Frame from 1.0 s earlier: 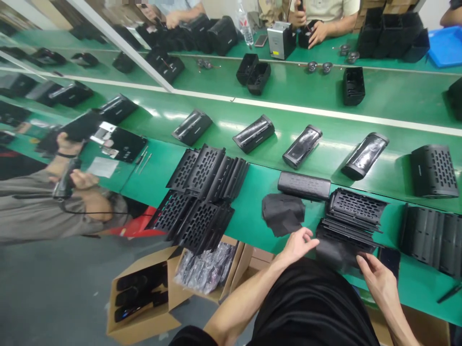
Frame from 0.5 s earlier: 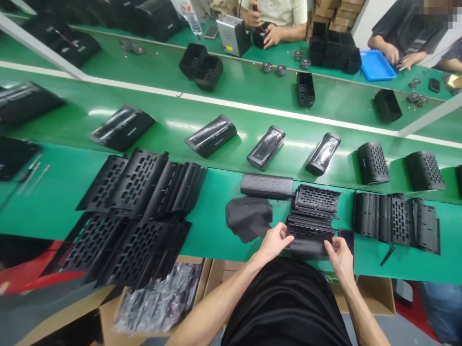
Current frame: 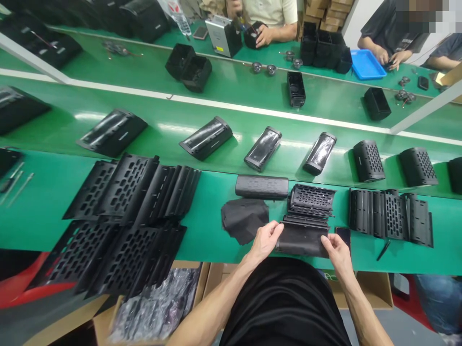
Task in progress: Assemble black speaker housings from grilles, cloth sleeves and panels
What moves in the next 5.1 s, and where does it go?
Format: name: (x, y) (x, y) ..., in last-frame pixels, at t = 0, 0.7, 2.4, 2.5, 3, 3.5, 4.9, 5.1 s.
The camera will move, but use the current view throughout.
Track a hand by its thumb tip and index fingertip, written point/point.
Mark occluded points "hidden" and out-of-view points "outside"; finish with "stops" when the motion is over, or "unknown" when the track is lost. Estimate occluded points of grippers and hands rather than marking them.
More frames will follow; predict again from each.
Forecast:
black speaker housing: (320, 153) (320, 153) (323, 146) (338, 147) (325, 189) (315, 195) (320, 179) (307, 185)
black cloth sheet: (302, 241) (302, 236) (269, 194) (273, 194) hidden hidden hidden hidden
black perforated grille panel: (303, 236) (302, 235) (263, 189) (265, 191) (288, 206) hidden hidden hidden
left hand: (283, 226)/(276, 236) (283, 225)/(278, 229) (251, 180)/(284, 181) (253, 179)/(287, 179) (286, 196)/(312, 179) (291, 197)/(314, 176) (280, 189)/(289, 160) (289, 212)/(282, 157)
right hand: (322, 235)/(324, 240) (325, 232)/(325, 236) (323, 138)/(323, 142) (345, 142)/(340, 145) (332, 206)/(343, 157) (317, 203)/(326, 158) (329, 204)/(332, 167) (332, 204)/(322, 166)

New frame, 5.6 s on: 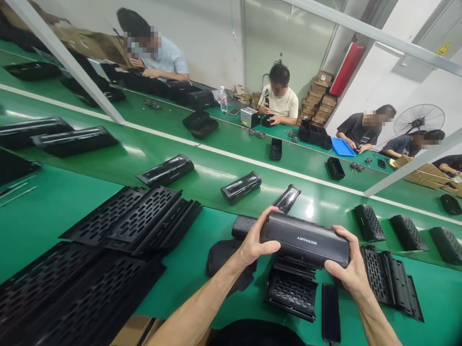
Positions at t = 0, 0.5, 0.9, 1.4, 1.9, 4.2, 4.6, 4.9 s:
black speaker housing: (305, 240) (308, 238) (306, 237) (306, 233) (328, 209) (345, 217) stops
black perforated grille panel: hidden hidden hidden (304, 247) (329, 206) (346, 217) stops
black cloth sheet: hidden hidden hidden hidden (233, 266) (276, 306) (282, 307) (287, 306)
left hand: (279, 246)/(278, 210) (273, 245)/(277, 207) (276, 242)/(276, 214) (281, 234)/(280, 216) (229, 267)/(226, 274) (268, 283)/(258, 290) (273, 286)/(265, 290) (275, 291)/(267, 293)
right hand: (326, 259)/(335, 232) (326, 265)/(335, 233) (322, 262)/(329, 238) (318, 257)/(324, 235) (338, 208)/(333, 214) (298, 294)/(293, 305) (302, 302)/(299, 300) (308, 303)/(305, 305)

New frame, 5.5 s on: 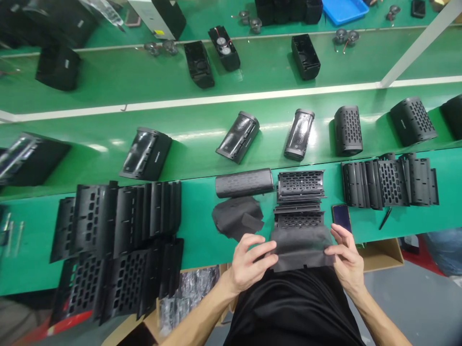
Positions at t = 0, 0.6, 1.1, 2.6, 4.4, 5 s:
black speaker housing: (299, 134) (299, 134) (299, 134) (299, 134) (326, 131) (368, 109)
black cloth sheet: (302, 248) (299, 244) (299, 226) (298, 225) (271, 200) (275, 206)
black perforated grille panel: (300, 220) (300, 220) (300, 220) (297, 226) (266, 199) (271, 207)
left hand: (268, 255)/(276, 259) (273, 250)/(277, 250) (279, 220)/(277, 221) (274, 218)/(274, 222) (271, 213)/(270, 179) (273, 220)/(275, 182)
right hand: (331, 250)/(325, 256) (325, 245)/(323, 243) (319, 218)/(324, 215) (320, 220)/(321, 218) (320, 130)/(323, 135) (378, 123)/(366, 117)

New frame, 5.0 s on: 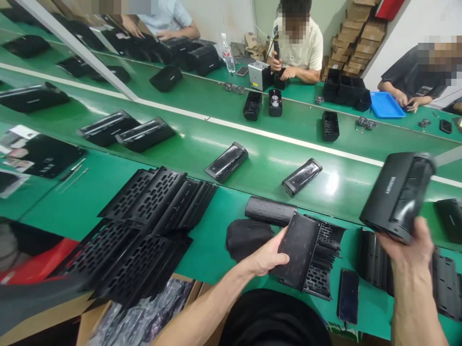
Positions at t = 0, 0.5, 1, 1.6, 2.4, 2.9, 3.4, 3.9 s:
black speaker housing: (398, 195) (377, 253) (327, 253) (325, 249) (335, 229) (341, 238) (326, 241) (330, 242)
left hand: (292, 264)/(300, 225) (286, 224)/(307, 234) (298, 227)/(313, 215) (304, 235)/(319, 210) (294, 221)/(309, 162) (296, 228)/(310, 158) (279, 235)/(298, 186) (288, 248)/(289, 192)
right hand: (408, 212)/(396, 201) (395, 254)/(375, 227) (329, 251)/(353, 210) (325, 245)/(345, 201) (342, 265)/(385, 237) (362, 278)/(392, 239) (346, 250)/(349, 213) (362, 265)/(380, 218)

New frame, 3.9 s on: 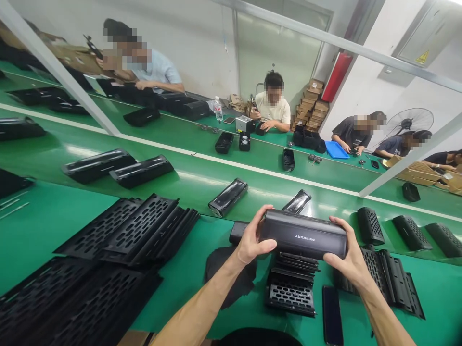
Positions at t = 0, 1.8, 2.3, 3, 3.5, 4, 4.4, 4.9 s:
black speaker housing: (303, 235) (296, 250) (296, 251) (309, 240) (334, 213) (339, 216) stops
black perforated grille panel: hidden hidden (296, 263) (309, 241) (337, 211) (341, 216) stops
black cloth sheet: hidden hidden hidden hidden (233, 272) (234, 271) (241, 282) (264, 288)
left hand: (275, 245)/(272, 207) (266, 251)/(268, 219) (270, 243)/(270, 226) (285, 233)/(281, 211) (232, 286)/(230, 295) (243, 286)/(241, 297) (233, 276)/(233, 276) (249, 278)/(249, 280)
right hand: (327, 253)/(336, 220) (323, 272)/(323, 243) (317, 270)/(320, 242) (334, 251)/(328, 243) (344, 220)/(336, 216) unknown

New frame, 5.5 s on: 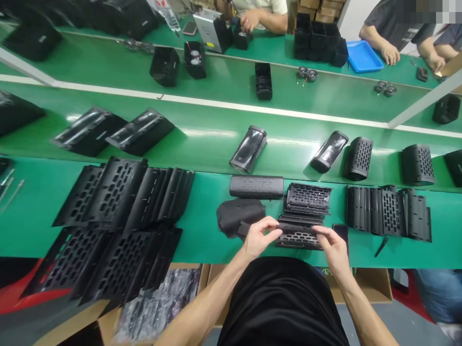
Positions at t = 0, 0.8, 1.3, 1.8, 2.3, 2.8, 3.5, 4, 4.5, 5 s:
black speaker housing: (329, 152) (329, 152) (329, 152) (329, 152) (329, 152) (329, 152) (329, 152) (329, 152) (329, 152) (336, 144)
black cloth sheet: (297, 228) (297, 234) (300, 234) (299, 238) (298, 239) (297, 239) (300, 238) (303, 235) (286, 218) (273, 203)
black perforated grille panel: (300, 238) (300, 238) (301, 241) (300, 239) (300, 239) (299, 238) (303, 237) (306, 233) (287, 212) (272, 196)
left hand: (282, 233)/(279, 232) (281, 227)/(279, 229) (279, 226)/(275, 223) (281, 225)/(277, 227) (278, 223)/(278, 225) (275, 232)/(279, 219) (273, 240)/(280, 219) (273, 237)/(280, 218) unknown
right hand: (316, 234)/(314, 233) (314, 227)/(321, 230) (321, 235)/(323, 232) (321, 233)/(321, 224) (321, 233)/(321, 224) (321, 233)/(320, 223) (328, 226)/(325, 221) (334, 220)/(328, 217) (334, 179)/(330, 180) (334, 149)/(345, 151)

